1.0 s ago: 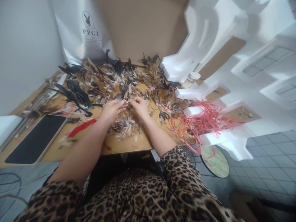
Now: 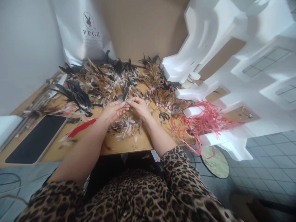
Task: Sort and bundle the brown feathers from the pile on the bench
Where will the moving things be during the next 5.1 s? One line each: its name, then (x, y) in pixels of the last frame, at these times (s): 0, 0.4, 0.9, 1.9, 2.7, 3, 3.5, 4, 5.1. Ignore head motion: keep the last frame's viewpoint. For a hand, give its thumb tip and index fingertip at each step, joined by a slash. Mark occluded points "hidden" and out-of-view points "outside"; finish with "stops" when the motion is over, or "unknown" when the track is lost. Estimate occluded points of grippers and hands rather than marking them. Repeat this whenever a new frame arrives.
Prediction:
right hand: (128, 101)/(129, 102) (127, 102)/(129, 104) (147, 104)/(145, 103) (133, 100)/(133, 100) (128, 103)/(129, 104) (129, 102)/(129, 104) (128, 101)/(130, 102) (128, 102)/(128, 102) (136, 101)/(134, 101)

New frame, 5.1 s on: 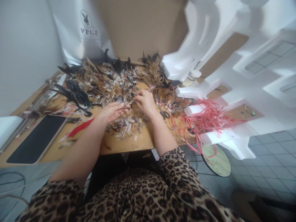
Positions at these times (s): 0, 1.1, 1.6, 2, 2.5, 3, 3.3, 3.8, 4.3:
small bunch of brown feathers: (120, 98) (121, 96) (122, 97) (123, 97) (124, 97) (114, 94) (114, 94) (118, 95) (124, 100)
curved brown feather: hidden hidden hidden hidden hidden hidden (132, 106) (140, 100) (135, 98)
left hand: (125, 106)/(127, 105) (125, 103)/(126, 104) (126, 104)/(126, 106) (128, 106)/(128, 107) (128, 106)/(128, 108) (120, 99)/(121, 101) (120, 99)/(122, 100) (123, 103)/(125, 103) (129, 109)/(131, 109)
right hand: (135, 100)/(133, 100) (128, 99)/(130, 102) (127, 101)/(128, 102) (127, 100)/(129, 104) (126, 101)/(129, 104) (137, 100)/(137, 102) (132, 107)/(133, 108) (149, 94)/(148, 96) (145, 93)/(143, 96)

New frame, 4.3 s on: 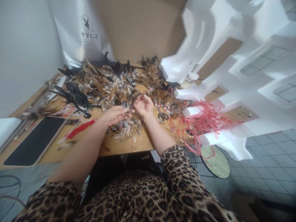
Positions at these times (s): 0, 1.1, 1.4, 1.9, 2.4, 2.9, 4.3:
small bunch of brown feathers: (123, 102) (121, 99) (122, 99) (123, 99) (111, 94) (110, 95) (116, 98)
dark brown feather: hidden hidden hidden hidden hidden (136, 103) (130, 99)
left hand: (128, 110)/(131, 110) (125, 107)/(126, 108) (126, 107)/(126, 108) (127, 107)/(127, 108) (117, 100)/(118, 101) (116, 99)/(117, 100) (121, 105)/(123, 105)
right hand: (144, 95)/(142, 98) (128, 101)/(131, 103) (127, 102)/(129, 104) (126, 103)/(129, 105) (135, 99)/(135, 99) (138, 105)/(136, 103) (131, 101)/(132, 102)

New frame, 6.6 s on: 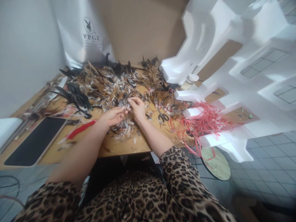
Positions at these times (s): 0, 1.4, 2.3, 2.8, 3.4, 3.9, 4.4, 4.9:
small bunch of brown feathers: (121, 100) (121, 99) (115, 96) (116, 96) (117, 98) (117, 98) (121, 99) (123, 100)
brown feather: hidden hidden hidden (139, 101) (130, 99) (127, 96) (127, 95) (132, 95)
left hand: (126, 109)/(127, 108) (126, 106)/(125, 108) (121, 102)/(122, 104) (120, 103)/(122, 104) (123, 104)/(124, 105) (123, 105)/(124, 105) (125, 106)/(126, 107) (126, 107)/(126, 108)
right hand: (129, 100)/(130, 99) (125, 103)/(127, 104) (138, 99)/(138, 100) (139, 103)/(139, 104) (133, 100)/(136, 104) (127, 104)/(128, 103) (126, 103)/(129, 106) (128, 102)/(130, 104)

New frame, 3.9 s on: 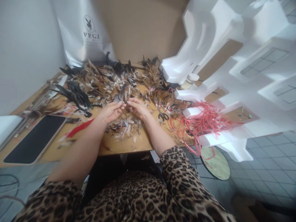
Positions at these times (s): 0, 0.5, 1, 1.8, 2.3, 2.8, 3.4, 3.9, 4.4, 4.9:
small bunch of brown feathers: (117, 97) (121, 98) (123, 99) (117, 96) (121, 98) (122, 99) (117, 96) (108, 92) (105, 93) (104, 92)
left hand: (123, 104)/(124, 103) (125, 105)/(126, 106) (126, 106)/(126, 107) (122, 102)/(123, 103) (125, 105)/(126, 106) (127, 106)/(126, 108) (123, 103)/(122, 106) (115, 98)/(116, 99) (112, 97)/(112, 97) (111, 96)/(111, 97)
right hand: (127, 102)/(128, 101) (127, 102)/(130, 105) (128, 101)/(130, 103) (134, 99)/(134, 101) (126, 102)/(128, 103) (125, 102)/(128, 103) (135, 97)/(135, 97) (141, 98)/(140, 99) (123, 107)/(122, 107) (115, 108)/(121, 106)

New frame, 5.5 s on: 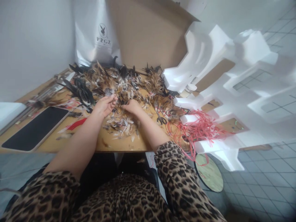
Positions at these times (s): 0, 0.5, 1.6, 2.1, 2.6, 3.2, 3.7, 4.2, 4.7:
small bunch of brown feathers: (109, 91) (109, 90) (109, 91) (108, 91) (109, 92) (109, 92) (110, 93) (119, 98) (113, 92)
bundle of long dark feathers: (121, 101) (128, 94) (132, 86) (138, 69) (134, 75) stops
left hand: (115, 96)/(115, 96) (115, 96)/(115, 96) (116, 96)/(116, 96) (115, 96)/(115, 96) (115, 96)/(115, 96) (115, 96)/(116, 96) (117, 97)/(117, 97) (123, 103)/(123, 105) (119, 98)/(119, 100)
right hand: (122, 106)/(127, 108) (127, 105)/(131, 107) (145, 95)/(144, 95) (146, 80)/(147, 79) (133, 97)/(135, 95) (131, 103)/(129, 102) (127, 111)/(125, 111) (130, 106)/(128, 107) (126, 99)/(128, 99)

